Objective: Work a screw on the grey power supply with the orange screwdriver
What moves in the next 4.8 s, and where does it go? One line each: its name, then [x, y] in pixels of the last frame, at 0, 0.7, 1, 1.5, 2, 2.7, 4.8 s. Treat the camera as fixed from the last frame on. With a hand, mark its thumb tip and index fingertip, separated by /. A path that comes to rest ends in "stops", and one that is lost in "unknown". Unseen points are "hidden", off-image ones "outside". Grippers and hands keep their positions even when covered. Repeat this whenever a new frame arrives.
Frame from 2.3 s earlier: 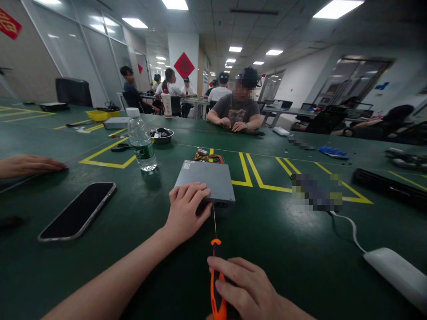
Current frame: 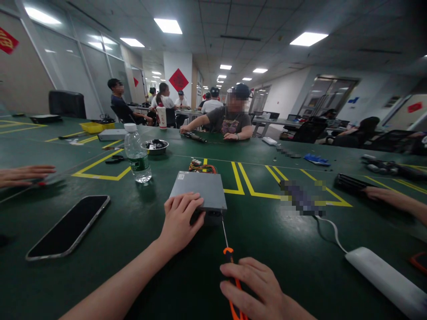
orange and black screwdriver: [230, 260] [229, 258] [229, 258] [230, 259] [229, 258] [240, 261] hidden
right hand: [238, 306]/[224, 290] [239, 307]/[224, 290] [238, 303]/[224, 289] [241, 308]/[223, 290] [240, 308]/[223, 288] [253, 296]/[248, 269] unknown

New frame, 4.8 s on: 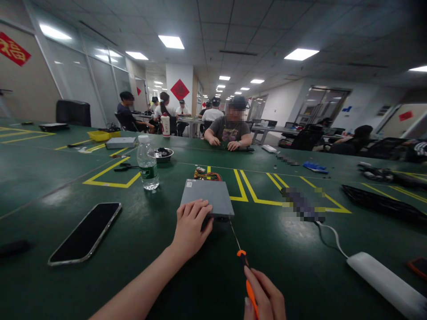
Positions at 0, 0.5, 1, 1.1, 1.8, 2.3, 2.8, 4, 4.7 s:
orange and black screwdriver: hidden hidden hidden [246, 261] [245, 263] [249, 259] [250, 256] [245, 264] [233, 261]

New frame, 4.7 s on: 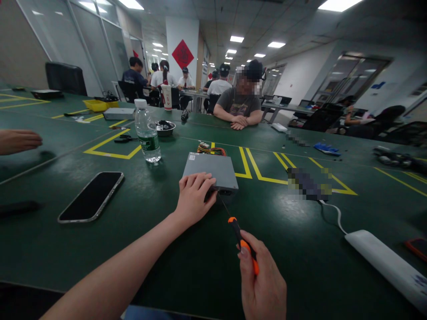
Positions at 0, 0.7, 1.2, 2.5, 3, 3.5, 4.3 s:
orange and black screwdriver: [236, 229] [224, 231] [224, 234] [219, 231] [219, 227] [219, 226] [224, 223]
right hand: [244, 252]/[240, 234] [223, 260]/[220, 238] [221, 255]/[219, 238] [218, 254]/[209, 239] [221, 267]/[213, 253] [221, 277]/[211, 250] [225, 273]/[222, 246]

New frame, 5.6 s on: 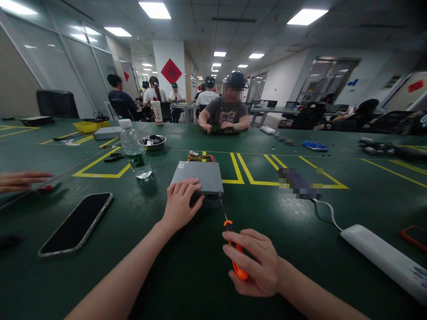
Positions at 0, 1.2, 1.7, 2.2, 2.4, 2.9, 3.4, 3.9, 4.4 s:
orange and black screwdriver: [230, 231] [214, 233] [218, 232] [216, 233] [218, 233] [211, 236] [210, 232] stops
right hand: [234, 273]/[224, 252] [209, 285]/[205, 254] [216, 280]/[208, 258] [215, 280]/[208, 259] [216, 275]/[214, 259] [213, 284]/[206, 261] [212, 275]/[206, 257] [212, 282]/[203, 255] [211, 284]/[202, 257]

